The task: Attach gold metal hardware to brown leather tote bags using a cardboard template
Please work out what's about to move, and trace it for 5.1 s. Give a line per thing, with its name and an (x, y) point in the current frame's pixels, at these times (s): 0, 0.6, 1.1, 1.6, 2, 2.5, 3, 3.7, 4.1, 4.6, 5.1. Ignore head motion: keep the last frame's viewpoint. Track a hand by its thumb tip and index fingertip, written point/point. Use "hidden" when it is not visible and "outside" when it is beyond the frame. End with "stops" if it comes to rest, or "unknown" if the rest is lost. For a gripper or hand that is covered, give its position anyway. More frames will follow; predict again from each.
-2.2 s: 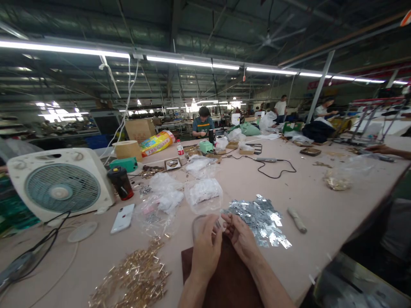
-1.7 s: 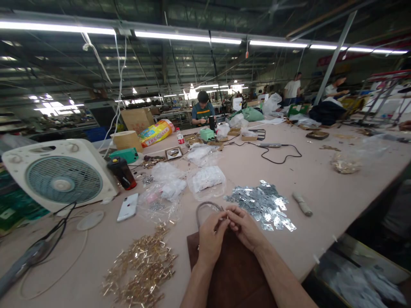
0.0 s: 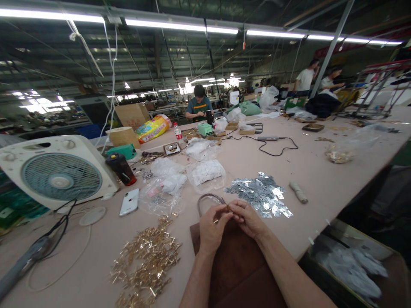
brown leather bag panel with handle and beige backing: (232, 265) (232, 265) (232, 265) (232, 265) (232, 265) (232, 265) (232, 265) (232, 265) (232, 265) (236, 260) (249, 272)
gold clasp piece: (229, 211) (223, 219) stops
small gold strap fitting: hidden (240, 215) (246, 218) (243, 214) (234, 221) (238, 209) (239, 210) (235, 211) (234, 212) hidden hidden
left hand: (229, 212)/(226, 207) (209, 207)/(213, 201) (227, 213)/(235, 207) (231, 209)/(234, 212) (244, 204)/(247, 202) (231, 211)/(235, 206) (235, 222)/(230, 209) (240, 220)/(222, 211) (235, 221)/(222, 211) (227, 207)/(223, 210) (216, 208)/(215, 202)
right hand: (231, 206)/(230, 209) (240, 214)/(239, 214) (246, 212)/(245, 211) (245, 216)/(244, 214) (237, 224)/(234, 222) (240, 211)/(239, 212) (240, 212)/(239, 212) (235, 213)/(236, 213) (234, 215)/(234, 214) (238, 210)/(246, 196) (243, 211)/(242, 202)

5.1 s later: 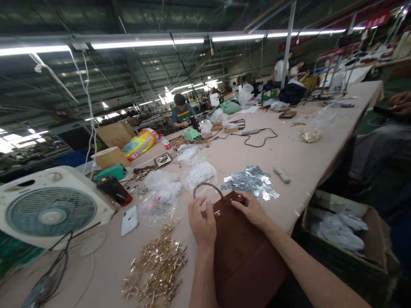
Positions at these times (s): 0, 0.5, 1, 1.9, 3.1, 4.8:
brown leather bag panel with handle and beige backing: (243, 250) (238, 250) (238, 251) (239, 250) (234, 253) (228, 226)
left hand: (207, 204)/(207, 199) (204, 216)/(192, 205) (196, 213)/(199, 209) (202, 216)/(211, 211) (202, 217)/(206, 206) (186, 264)/(213, 209)
right hand: (233, 202)/(232, 194) (238, 199)/(238, 192) (238, 201)/(237, 193) (232, 208)/(234, 192) (220, 210)/(232, 193) unknown

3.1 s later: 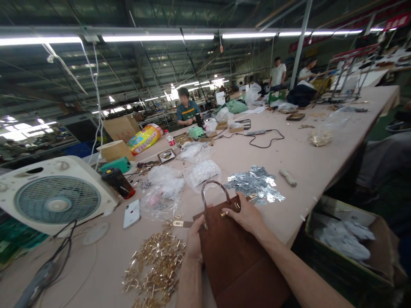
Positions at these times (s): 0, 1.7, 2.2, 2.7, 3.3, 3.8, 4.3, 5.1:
brown leather bag panel with handle and beige backing: (236, 253) (234, 223) (230, 232) (227, 240) (233, 242) (230, 251) (234, 252) (235, 249)
left hand: (206, 215)/(210, 204) (192, 261)/(219, 207) unknown

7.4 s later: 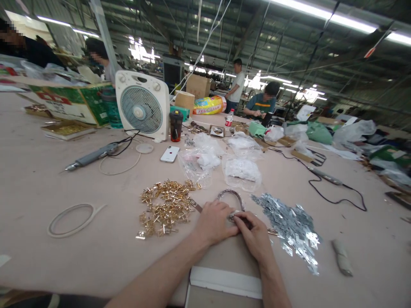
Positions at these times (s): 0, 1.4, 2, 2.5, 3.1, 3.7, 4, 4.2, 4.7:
narrow silver backing plate: hidden hidden (308, 245) (306, 244) (315, 244) (273, 218) (264, 220) (261, 222) (257, 222)
left hand: (239, 227)/(237, 213) (230, 211)/(237, 209) (230, 212)/(237, 209) (232, 214)/(238, 210) (263, 238)/(257, 225) (264, 231)/(259, 226) (263, 228)/(259, 226) (263, 228)/(259, 226) (266, 234)/(259, 223)
right hand: (236, 218)/(234, 218) (296, 223)/(290, 217) (313, 242)/(309, 238) (305, 239)/(303, 240) (314, 242)/(310, 240) (282, 220)/(277, 215) (273, 222)/(270, 216) (272, 222)/(269, 217) (267, 225)/(263, 222)

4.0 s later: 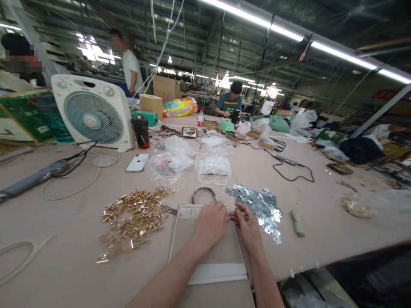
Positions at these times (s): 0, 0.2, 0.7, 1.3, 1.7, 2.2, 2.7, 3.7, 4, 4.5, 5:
narrow silver backing plate: (234, 210) (232, 212) (227, 213) (225, 215) stops
left hand: (230, 217)/(226, 216) (230, 217)/(226, 216) (233, 222)/(227, 214) (228, 221)/(224, 215) (227, 221)/(225, 212) (231, 218)/(230, 209) (233, 219)/(230, 210) (232, 221)/(231, 212) (232, 221)/(230, 213) (232, 221)/(231, 213) (225, 228)/(229, 214)
right hand: (237, 209)/(236, 205) (236, 209)/(236, 206) (232, 214)/(230, 212) (228, 213)/(224, 211) (225, 211)/(225, 209) (269, 215)/(264, 209) (289, 229)/(285, 224) (266, 228)/(263, 222) (275, 230)/(273, 223) (272, 225)/(268, 221) (273, 228)/(272, 226)

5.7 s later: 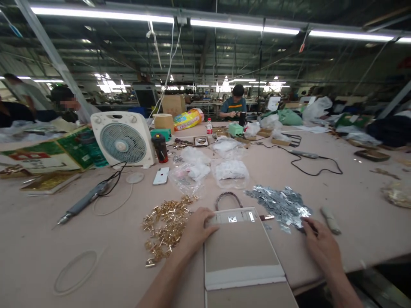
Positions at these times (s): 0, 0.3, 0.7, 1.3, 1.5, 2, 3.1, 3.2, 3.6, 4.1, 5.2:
narrow silver backing plate: (302, 222) (307, 223) (306, 217) (214, 218) (214, 218) (211, 223) (214, 220) stops
left hand: (217, 228)/(217, 218) (216, 226)/(215, 219) (215, 226)/(212, 224) (213, 225)/(211, 224) (214, 226)/(211, 221) (216, 233)/(210, 220) (218, 225)/(215, 214) (219, 224)/(215, 213) (221, 224)/(221, 214) (244, 239)/(254, 228) (256, 234)/(261, 221)
right hand: (304, 224)/(302, 219) (306, 223)/(307, 222) (302, 218)/(307, 213) (212, 214)/(210, 211) (213, 215)/(211, 211) (210, 220)/(209, 221) (241, 205)/(245, 195) (252, 203)/(258, 193) (334, 216)/(352, 215) (328, 218)/(330, 212) (320, 215)/(319, 215)

